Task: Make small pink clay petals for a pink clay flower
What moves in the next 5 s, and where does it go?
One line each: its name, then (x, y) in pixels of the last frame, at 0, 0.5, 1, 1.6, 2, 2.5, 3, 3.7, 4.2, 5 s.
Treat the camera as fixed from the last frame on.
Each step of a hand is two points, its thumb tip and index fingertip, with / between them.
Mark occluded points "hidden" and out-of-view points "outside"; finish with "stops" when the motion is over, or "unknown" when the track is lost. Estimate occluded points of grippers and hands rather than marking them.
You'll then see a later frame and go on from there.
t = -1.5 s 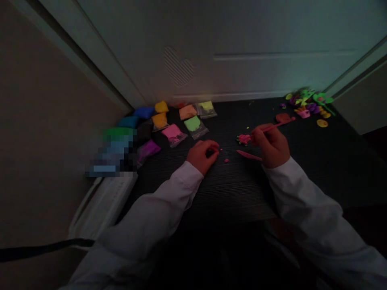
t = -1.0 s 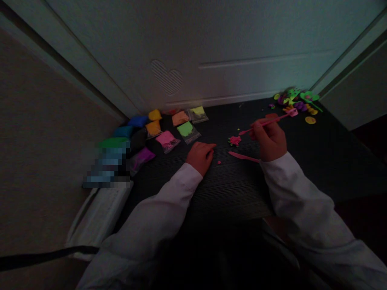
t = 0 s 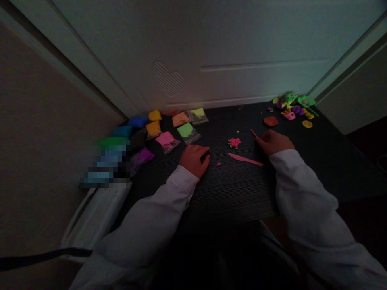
left hand: (210, 156)/(210, 149) (219, 167)/(217, 162) (220, 168)/(222, 163) (219, 166)/(221, 164) (219, 162)/(221, 159) (219, 164)/(220, 158) (219, 164)/(218, 158) (219, 163)/(219, 157) stops
right hand: (256, 139)/(262, 142) (258, 135)/(263, 137) (257, 134)/(259, 136) (242, 143)/(241, 135) (237, 146)/(233, 139) (223, 167)/(221, 155) (223, 167)/(221, 158) (223, 160)/(222, 157) (225, 154)/(222, 154) (224, 157)/(222, 157)

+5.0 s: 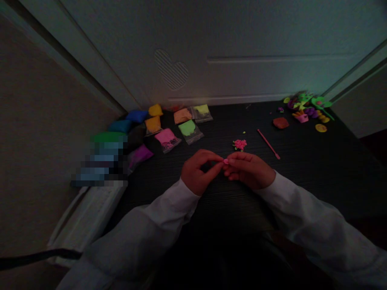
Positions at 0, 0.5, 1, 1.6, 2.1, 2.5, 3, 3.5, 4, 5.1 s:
small pink clay rosebud: (227, 162) (230, 158) (266, 152) (266, 144) (233, 78) hidden hidden hidden hidden (213, 55)
pink clay flower cluster with green leaves: (239, 145) (239, 145) (242, 143) (247, 125) hidden hidden hidden hidden hidden (196, 35)
left hand: (221, 166)/(224, 161) (220, 165)/(221, 157) (247, 142)/(241, 139) (246, 124)/(246, 117) unknown
right hand: (230, 162)/(227, 162) (233, 160)/(231, 159) (269, 155)/(266, 154) (270, 146)/(267, 145) unknown

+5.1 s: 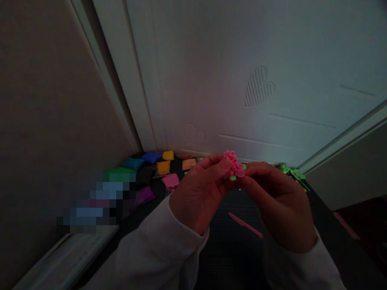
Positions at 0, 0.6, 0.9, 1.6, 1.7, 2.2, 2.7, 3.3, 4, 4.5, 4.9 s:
pink clay flower cluster with green leaves: (234, 164) (224, 167) (227, 179) (258, 193) (260, 194) (259, 193) (250, 195) (247, 193) (248, 197) (256, 196) (259, 196)
left hand: (228, 163)/(232, 157) (223, 163)/(223, 159) (228, 176)/(225, 171) (235, 165)/(253, 176) (236, 165)/(255, 178) (236, 165)/(255, 177) (247, 193)/(248, 182) (248, 194)/(246, 181) (248, 193)/(246, 183) (248, 196)/(247, 183) (252, 204)/(253, 186)
right hand: (246, 182)/(244, 174) (260, 161)/(256, 157) (269, 156)/(266, 153) (366, 155)/(354, 141) (370, 157)/(360, 141) (353, 156)/(346, 138) (281, 179)/(279, 174) (259, 198)/(255, 188) (250, 205)/(250, 188) (259, 204)/(261, 189) (262, 204)/(266, 190)

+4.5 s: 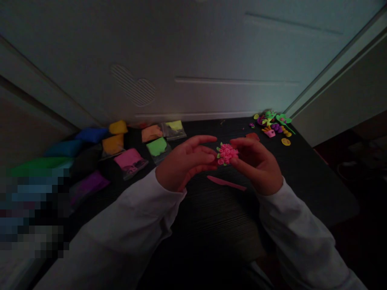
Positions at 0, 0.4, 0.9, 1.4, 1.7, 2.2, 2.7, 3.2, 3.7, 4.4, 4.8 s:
pink clay flower cluster with green leaves: (227, 154) (230, 153) (228, 153) (230, 153) (228, 154) (229, 151) (220, 160) (222, 161) stops
tiny pink clay scrap: hidden hidden hidden hidden hidden (182, 176) hidden hidden hidden (185, 186) hidden
left hand: (216, 156)/(217, 140) (221, 165)/(223, 141) (220, 162)/(223, 144) (223, 165)/(222, 143) (225, 164)/(223, 143) (183, 127)/(182, 116) (186, 176)/(189, 170) (183, 175)/(183, 176) (187, 157)/(196, 148) (187, 185)/(182, 182) (171, 171)/(177, 159)
right hand: (233, 163)/(235, 143) (236, 162)/(239, 143) (235, 163)/(237, 144) (237, 158)/(235, 141) (235, 159)/(233, 144) (234, 154)/(233, 143) (223, 161)/(222, 154) (225, 161)/(225, 155) (243, 141)/(242, 137) (225, 150)/(224, 139) (192, 171)/(186, 158)

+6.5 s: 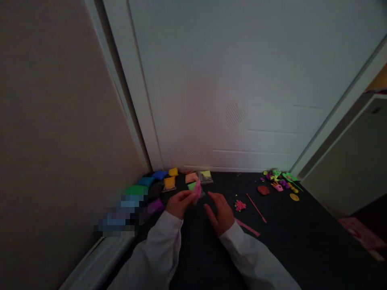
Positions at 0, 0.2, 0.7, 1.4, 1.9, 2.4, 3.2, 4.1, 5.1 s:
bag of pink clay: (197, 192) (201, 193) (205, 195) (206, 197) (207, 198) (206, 198) (207, 202) (208, 198) (205, 204)
left hand: (194, 194)/(195, 194) (201, 202)/(201, 200) (204, 207)/(202, 207) (206, 209)/(204, 208) (205, 208)/(204, 208) (207, 210)/(204, 206) (206, 209)/(206, 214) (203, 199)/(196, 187) (208, 209)/(206, 201)
right hand: (209, 207)/(208, 193) (203, 211)/(202, 201) (207, 212)/(204, 206) (208, 213)/(205, 208) (209, 212)/(204, 210) (210, 211)/(207, 211) (210, 212)/(209, 212) (220, 201)/(216, 201) (213, 210)/(209, 206)

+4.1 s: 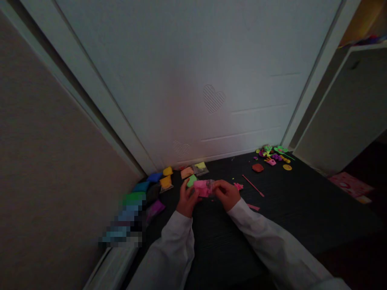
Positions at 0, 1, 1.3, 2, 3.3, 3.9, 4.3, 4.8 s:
tiny pink clay scrap: hidden hidden hidden (212, 200) hidden (211, 209) (212, 204) (212, 204)
bag of pink clay: (204, 188) (202, 195) (203, 195) (194, 190) (191, 188) (195, 189) (199, 191) (202, 193)
left hand: (198, 190)/(190, 181) (206, 198)/(203, 192) (205, 198)/(204, 192) (193, 190)/(193, 188) (190, 188)/(190, 185) (196, 193)/(194, 186) (200, 196)/(198, 188) (204, 199)/(202, 191)
right hand: (216, 189)/(212, 190) (210, 199)/(206, 196) (211, 200)/(207, 196) (222, 181)/(217, 181) (212, 196)/(213, 195) (211, 208)/(213, 205) (214, 193)/(212, 187) (214, 191)/(213, 190)

